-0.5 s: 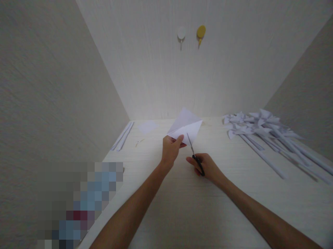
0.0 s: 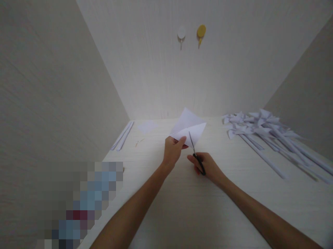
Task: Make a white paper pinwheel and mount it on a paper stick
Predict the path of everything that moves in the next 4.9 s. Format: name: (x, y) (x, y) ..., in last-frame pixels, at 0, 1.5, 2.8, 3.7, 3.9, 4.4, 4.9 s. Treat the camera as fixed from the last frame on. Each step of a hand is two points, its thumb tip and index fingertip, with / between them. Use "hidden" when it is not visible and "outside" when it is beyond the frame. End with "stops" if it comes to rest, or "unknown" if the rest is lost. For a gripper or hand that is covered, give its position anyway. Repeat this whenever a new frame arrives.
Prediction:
creased white paper square: (188, 127) (190, 139) (175, 121) (176, 121) (178, 122) stops
black-handled scissors: (195, 154) (217, 145) (195, 156) stops
left hand: (187, 137)/(188, 136) (183, 142)/(183, 142) (178, 130)/(175, 130) (179, 129)/(177, 131) (181, 131)/(180, 132) stops
right hand: (186, 156)/(195, 167) (200, 146)/(206, 148) (186, 159)/(194, 167) (185, 162)/(195, 171) stops

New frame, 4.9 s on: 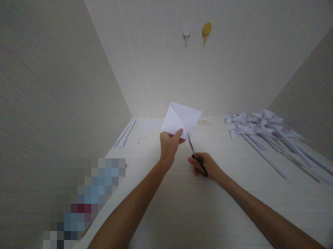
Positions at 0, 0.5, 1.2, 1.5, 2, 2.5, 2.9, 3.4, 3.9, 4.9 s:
creased white paper square: (182, 121) (182, 121) (182, 120) (182, 120) (183, 120) (187, 122) (187, 123) stops
left hand: (184, 130)/(183, 132) (184, 130)/(183, 132) (184, 129)/(183, 133) (184, 129)/(183, 133) (184, 129)/(184, 135) (187, 132)/(187, 139) (188, 133)/(188, 139) stops

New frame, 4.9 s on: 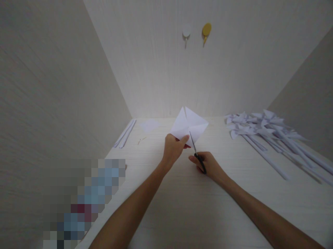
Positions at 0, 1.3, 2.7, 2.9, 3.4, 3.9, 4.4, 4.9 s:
creased white paper square: (189, 126) (196, 135) (184, 124) stops
black-handled scissors: (197, 153) (218, 146) (196, 157) stops
left hand: (189, 135)/(188, 140) (194, 143)/(193, 143) (182, 131)/(182, 131) (183, 131)/(182, 132) (183, 130)/(183, 134) (183, 130)/(183, 136) (183, 131)/(182, 135) (183, 130)/(182, 133)
right hand: (187, 157)/(198, 166) (200, 148)/(206, 150) (188, 159)/(197, 173) (188, 158)/(197, 173) (187, 160)/(197, 171) stops

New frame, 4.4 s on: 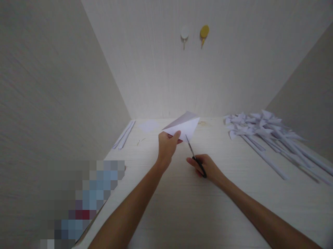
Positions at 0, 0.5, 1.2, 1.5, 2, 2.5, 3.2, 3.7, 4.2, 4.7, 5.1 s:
creased white paper square: (183, 125) (183, 124) (187, 127) (186, 126) (187, 128) (188, 129) (189, 129) (188, 129) (189, 130) (189, 129) (162, 127)
black-handled scissors: (195, 157) (194, 157) (195, 156) (195, 156) (195, 156) (195, 155) (195, 155) (195, 155) (195, 155) (195, 154) (192, 151)
left hand: (181, 131)/(181, 136) (182, 131)/(181, 133) (184, 134)/(184, 135) (185, 134)/(184, 135) (184, 134)/(184, 135) (186, 136)/(186, 137) (186, 136)/(186, 136) (186, 136)/(186, 136) (186, 137)/(186, 137) (186, 136)/(186, 137) (163, 133)/(162, 133)

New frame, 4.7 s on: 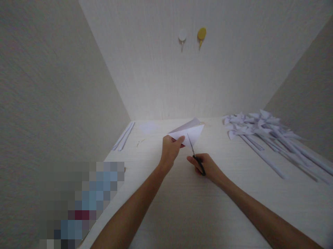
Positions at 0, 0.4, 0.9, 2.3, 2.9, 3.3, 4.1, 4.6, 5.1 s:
creased white paper square: (188, 130) (161, 128) (168, 132) (188, 151) (184, 151) (184, 147) (181, 151) (185, 144) (178, 145)
black-handled scissors: (195, 155) (192, 151) (208, 141) (209, 144) stops
left hand: (185, 137)/(185, 138) (163, 134)/(161, 134) (171, 138)/(170, 136) (183, 154)/(183, 154) (180, 150)/(180, 152) (184, 152)/(183, 149) (179, 148)/(178, 148) (177, 147)/(179, 145) (187, 153)/(184, 147)
right hand: (186, 158)/(197, 169) (188, 161)/(191, 160) (210, 146)/(212, 145) (192, 148)/(190, 151) (188, 152)/(187, 152) (192, 148)/(192, 144) (188, 156)/(191, 139) (193, 147)/(202, 138) (192, 150)/(194, 148)

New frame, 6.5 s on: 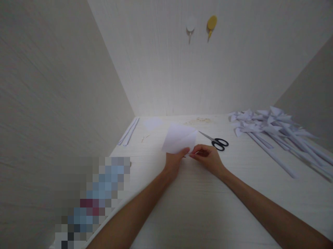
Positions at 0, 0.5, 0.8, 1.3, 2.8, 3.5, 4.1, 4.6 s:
creased white paper square: (180, 140) (181, 140) (180, 139) (173, 136) (181, 138) stops
left hand: (189, 148)/(184, 142) (190, 149)/(185, 142) (190, 149)/(187, 146) (183, 143)/(180, 143) (190, 149)/(186, 145) stops
right hand: (189, 157)/(193, 155) (189, 157)/(196, 153) (189, 155)/(196, 152) (214, 140)/(214, 141) (188, 155)/(192, 154) (189, 154)/(196, 153) stops

